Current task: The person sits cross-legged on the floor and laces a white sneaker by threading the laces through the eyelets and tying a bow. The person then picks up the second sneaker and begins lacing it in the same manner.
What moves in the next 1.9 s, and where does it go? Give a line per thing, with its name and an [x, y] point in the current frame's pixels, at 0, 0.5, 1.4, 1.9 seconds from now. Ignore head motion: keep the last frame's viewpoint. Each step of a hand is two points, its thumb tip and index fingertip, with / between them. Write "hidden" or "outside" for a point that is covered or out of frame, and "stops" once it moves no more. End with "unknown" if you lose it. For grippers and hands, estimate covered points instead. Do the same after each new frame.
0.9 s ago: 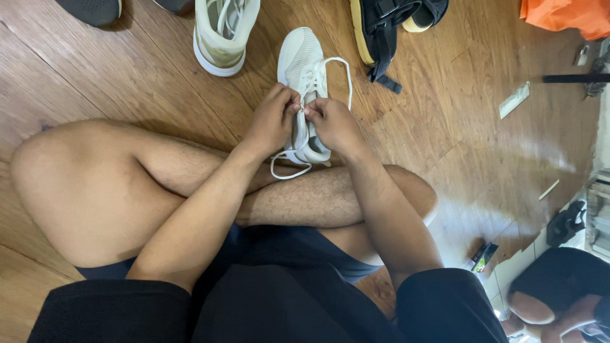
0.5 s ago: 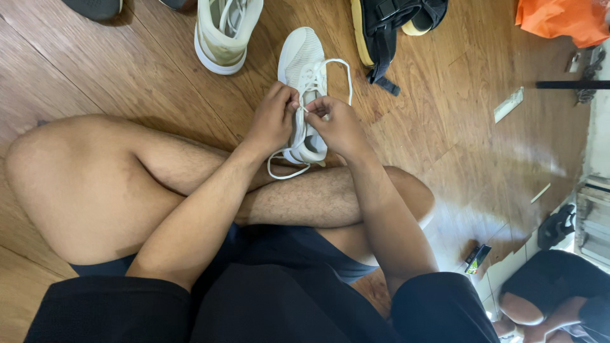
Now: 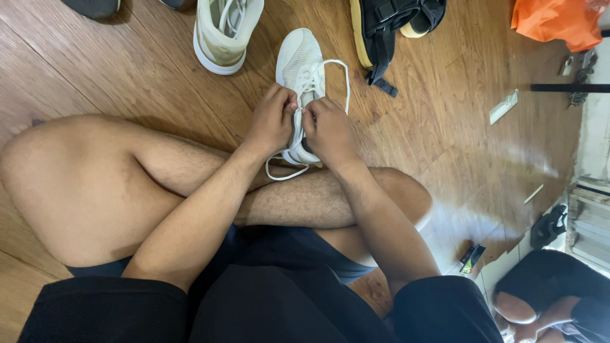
left hand: [296, 102]/[293, 106] [295, 100]/[293, 102] [296, 97]/[296, 97] [293, 91]/[296, 91]

